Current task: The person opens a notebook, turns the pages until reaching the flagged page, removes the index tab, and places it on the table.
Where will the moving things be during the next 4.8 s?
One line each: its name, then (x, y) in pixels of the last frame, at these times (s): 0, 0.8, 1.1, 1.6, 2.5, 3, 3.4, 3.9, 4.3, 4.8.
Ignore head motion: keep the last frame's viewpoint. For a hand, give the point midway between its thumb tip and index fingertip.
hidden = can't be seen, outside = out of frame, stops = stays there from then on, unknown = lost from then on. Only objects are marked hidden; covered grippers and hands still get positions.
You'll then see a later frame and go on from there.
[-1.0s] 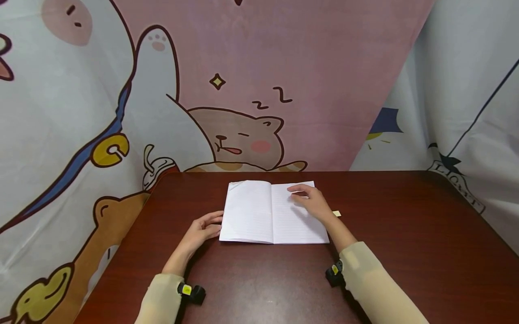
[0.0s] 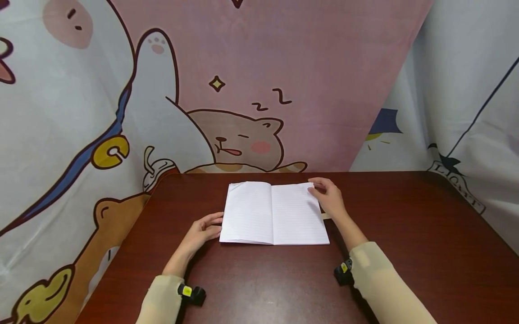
right hand: (316, 185) (321, 194) (320, 196) (321, 195) (316, 194) (313, 194) (306, 195) (303, 199) (299, 203) (293, 205)

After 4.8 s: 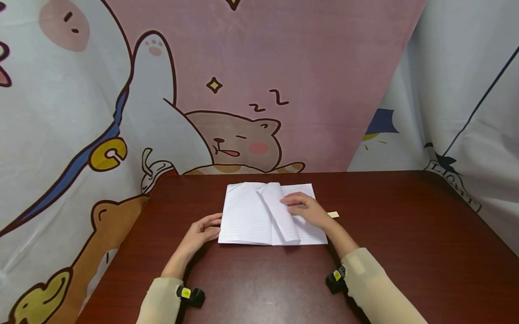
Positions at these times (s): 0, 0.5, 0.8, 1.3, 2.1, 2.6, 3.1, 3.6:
yellow index tab: (332, 214) (332, 214) (332, 214) (332, 214) (332, 214) (332, 214) (319, 216) (329, 216)
left hand: (227, 222) (226, 222) (226, 222) (225, 215) (278, 200) (283, 213) (275, 221) unknown
right hand: (291, 205) (284, 207) (279, 210) (274, 212) (312, 197) (331, 199) (335, 215) (343, 215)

